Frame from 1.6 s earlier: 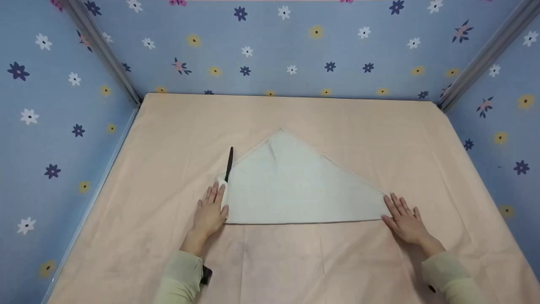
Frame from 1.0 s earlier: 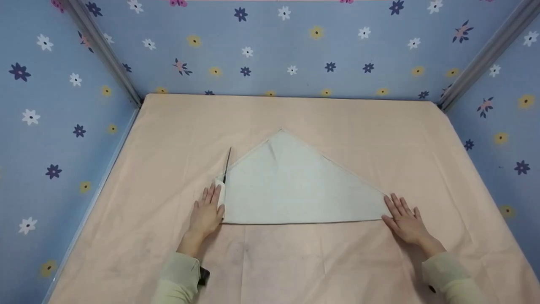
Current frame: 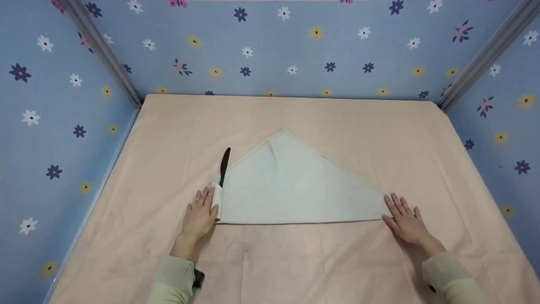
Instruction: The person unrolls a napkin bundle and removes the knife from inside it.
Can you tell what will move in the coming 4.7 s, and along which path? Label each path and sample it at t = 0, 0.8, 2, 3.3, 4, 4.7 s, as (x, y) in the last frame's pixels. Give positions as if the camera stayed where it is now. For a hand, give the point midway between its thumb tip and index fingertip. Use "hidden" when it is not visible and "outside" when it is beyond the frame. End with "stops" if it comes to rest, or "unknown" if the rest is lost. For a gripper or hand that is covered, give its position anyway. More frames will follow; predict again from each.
black knife: hidden (222, 178) (222, 178) (218, 178) (214, 178) (209, 178)

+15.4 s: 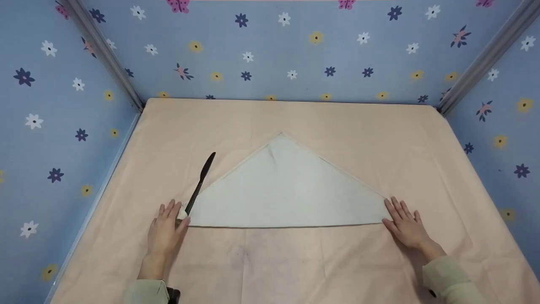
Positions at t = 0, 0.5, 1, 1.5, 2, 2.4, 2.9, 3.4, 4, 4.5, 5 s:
left hand: (179, 207) (172, 205) (161, 203) (154, 203) (153, 205) (153, 203) (160, 196) (169, 196) (177, 193) (180, 193) (183, 199)

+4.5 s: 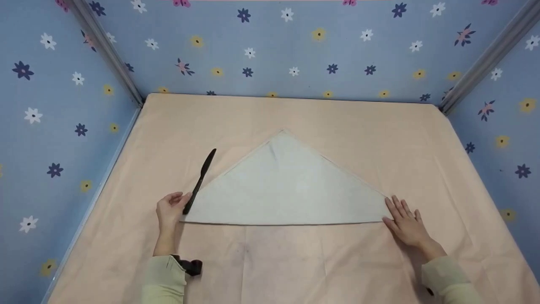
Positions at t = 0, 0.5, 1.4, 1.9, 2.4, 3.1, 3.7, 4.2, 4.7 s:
black knife: (200, 182) (201, 181) (200, 181) (198, 181) (199, 181) (203, 173) (212, 162) (219, 153) (224, 145)
left hand: (181, 190) (183, 195) (185, 199) (184, 200) (185, 199) (191, 189) (201, 175) (209, 165) (215, 156)

